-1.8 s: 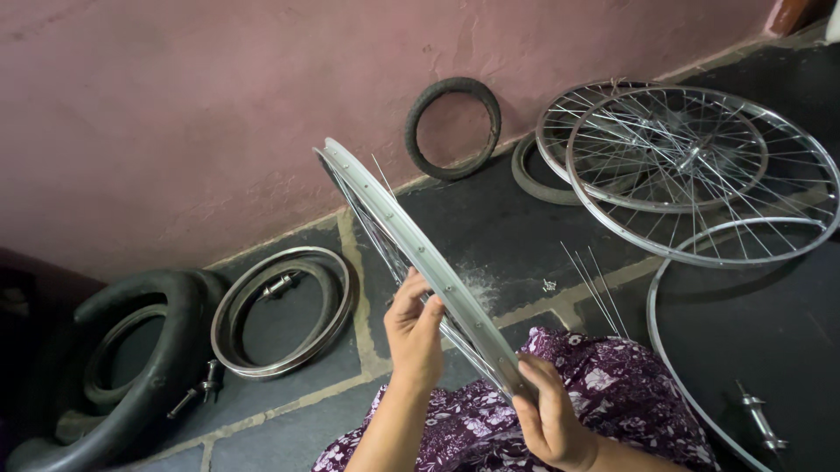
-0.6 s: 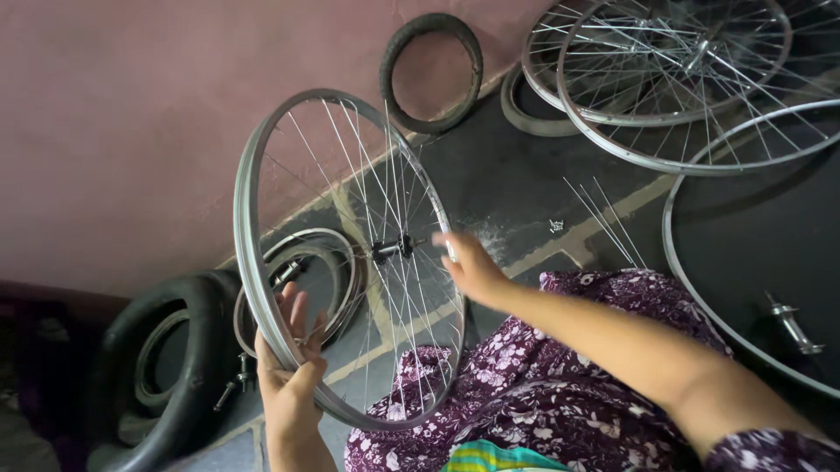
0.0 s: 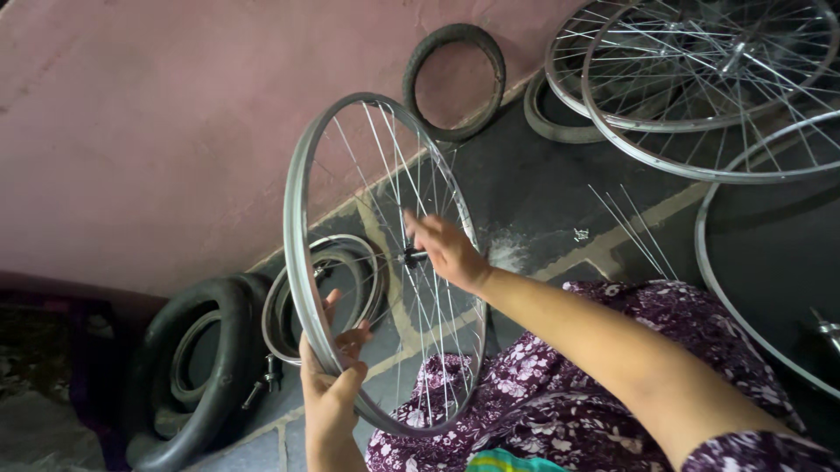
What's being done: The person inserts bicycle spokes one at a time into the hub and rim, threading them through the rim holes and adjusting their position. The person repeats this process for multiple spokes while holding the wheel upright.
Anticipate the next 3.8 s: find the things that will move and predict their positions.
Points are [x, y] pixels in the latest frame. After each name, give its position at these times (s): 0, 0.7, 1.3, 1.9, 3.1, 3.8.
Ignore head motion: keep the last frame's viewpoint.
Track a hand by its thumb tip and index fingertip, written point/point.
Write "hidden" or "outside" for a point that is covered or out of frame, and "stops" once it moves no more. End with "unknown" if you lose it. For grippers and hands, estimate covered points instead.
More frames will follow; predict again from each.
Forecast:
silver spoked bicycle wheel: [396, 260] [409, 255] [412, 255] [413, 252] [401, 258] [419, 241]
left hand: [358, 362]/[321, 300] [388, 371]/[357, 299] [403, 389]/[363, 331] [395, 307]/[371, 264] [373, 413]/[352, 360] [444, 325]/[425, 275]
right hand: [420, 239]/[403, 214] [416, 263]/[404, 251] [376, 255]/[362, 249] [387, 280]/[386, 267] [579, 247]/[577, 245] [525, 349]/[524, 347]

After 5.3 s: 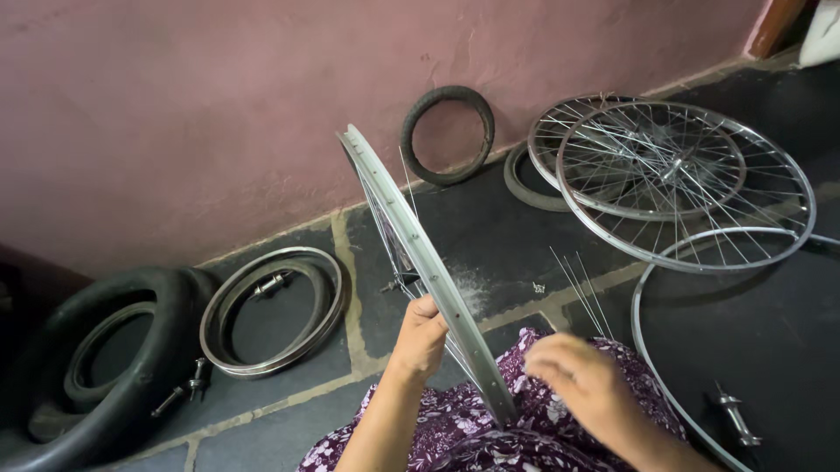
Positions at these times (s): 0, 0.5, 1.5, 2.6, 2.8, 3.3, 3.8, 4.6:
silver spoked bicycle wheel: [423, 278] [423, 279] [427, 279] [426, 279] [428, 279] [422, 276] [382, 274] [359, 282]
left hand: [455, 311]/[463, 309] [458, 314]/[466, 306] [459, 327]/[467, 318] [459, 330]/[468, 328] [457, 328]/[471, 332] [454, 331]/[471, 309] [382, 367]/[357, 319] [300, 399]/[286, 366]
right hand: [529, 370]/[525, 362] [477, 326]/[467, 308] [465, 340]/[461, 327] [492, 405]/[499, 368] [492, 404]/[499, 368] [490, 404]/[495, 369] [414, 427]/[404, 393] [393, 259]/[392, 257]

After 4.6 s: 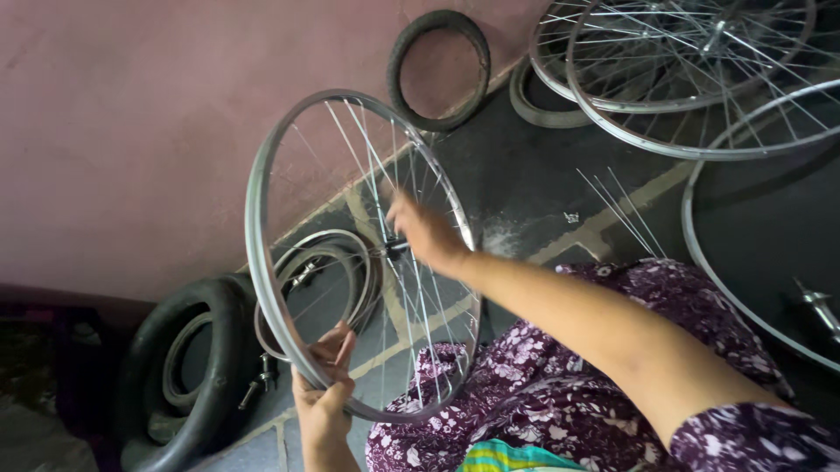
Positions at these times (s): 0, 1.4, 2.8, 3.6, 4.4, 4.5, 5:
silver spoked bicycle wheel: [375, 254] [399, 243] [404, 245] [390, 250] [405, 231] [414, 230] [433, 250]
left hand: [347, 378]/[325, 351] [380, 380]/[365, 347] [379, 355]/[362, 320] [371, 402]/[347, 394] [406, 335]/[393, 311] [429, 304]/[414, 278] [478, 294]/[494, 277]
right hand: [405, 223]/[396, 224] [409, 245]/[417, 243] [482, 242]/[469, 227] [577, 229]/[577, 218] [542, 283]/[534, 291] [525, 340]/[521, 341] [546, 389]/[541, 383]

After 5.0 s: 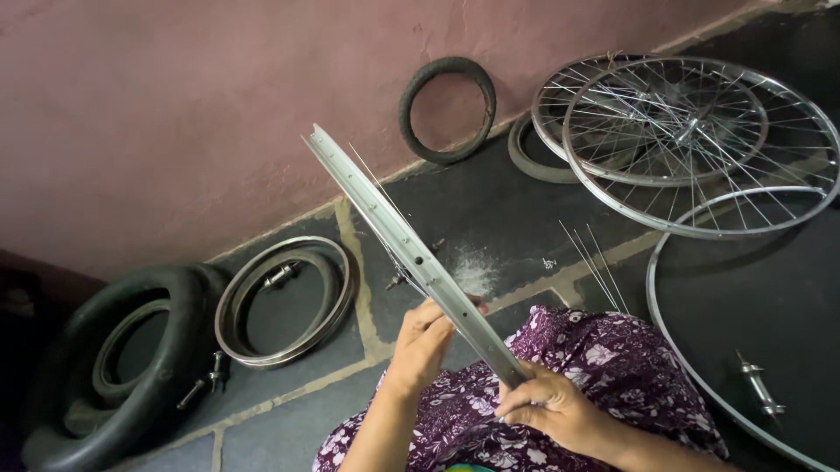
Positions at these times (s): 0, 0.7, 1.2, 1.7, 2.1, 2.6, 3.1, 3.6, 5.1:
left hand: [455, 318]/[472, 305] [472, 312]/[479, 309] [471, 295]/[476, 292] [475, 298]/[481, 291] [465, 295]/[474, 293] [467, 310]/[473, 300] [462, 319]/[469, 305] [463, 324]/[473, 314] [422, 286]/[437, 276]
right hand: [503, 423]/[499, 417] [515, 419]/[512, 413] [495, 310]/[490, 297] [481, 310]/[474, 290] [478, 314]/[472, 295] [480, 327]/[474, 310] [501, 381]/[511, 342] [498, 384]/[512, 347] [493, 388]/[506, 352]

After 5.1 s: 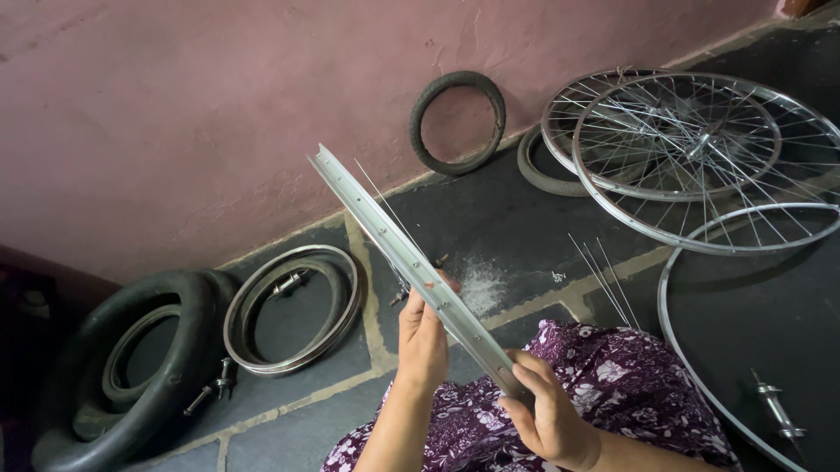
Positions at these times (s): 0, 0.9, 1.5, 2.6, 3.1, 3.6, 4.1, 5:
silver spoked bicycle wheel: [420, 278] [424, 277] [424, 275] [426, 271] [372, 279] [369, 283] [382, 279] [399, 275]
left hand: [435, 299]/[449, 289] [440, 293]/[454, 293] [443, 303]/[444, 287] [421, 254]/[434, 236] [372, 327]/[315, 275] [311, 385]/[275, 320] [316, 413]/[279, 347] [345, 387]/[308, 325]
right hand: [504, 402]/[518, 366] [507, 398]/[520, 363] [507, 398]/[521, 362] [509, 390]/[519, 358] [454, 378]/[450, 342] [583, 295]/[588, 281] [573, 304]/[573, 286] [441, 246]/[454, 216]

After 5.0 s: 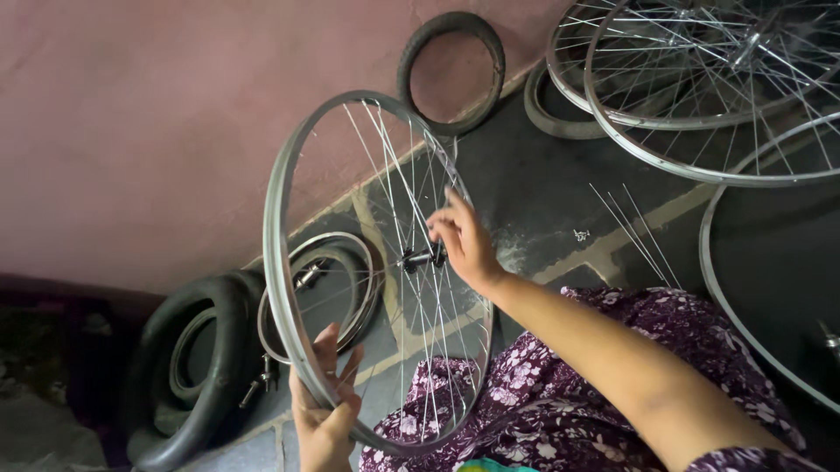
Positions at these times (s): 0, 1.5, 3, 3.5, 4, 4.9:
silver spoked bicycle wheel: [394, 267] [418, 260] [412, 248] [404, 249] [410, 253] [444, 244]
left hand: [352, 393]/[307, 334] [409, 400]/[388, 340] [392, 392]/[376, 372] [374, 394]/[357, 360] [410, 341]/[400, 290] [473, 285]/[482, 283]
right hand: [439, 225]/[447, 191] [388, 266]/[381, 269] [589, 238]/[588, 226] [592, 217]/[591, 215] [586, 298]/[573, 296] [517, 428]/[511, 430]

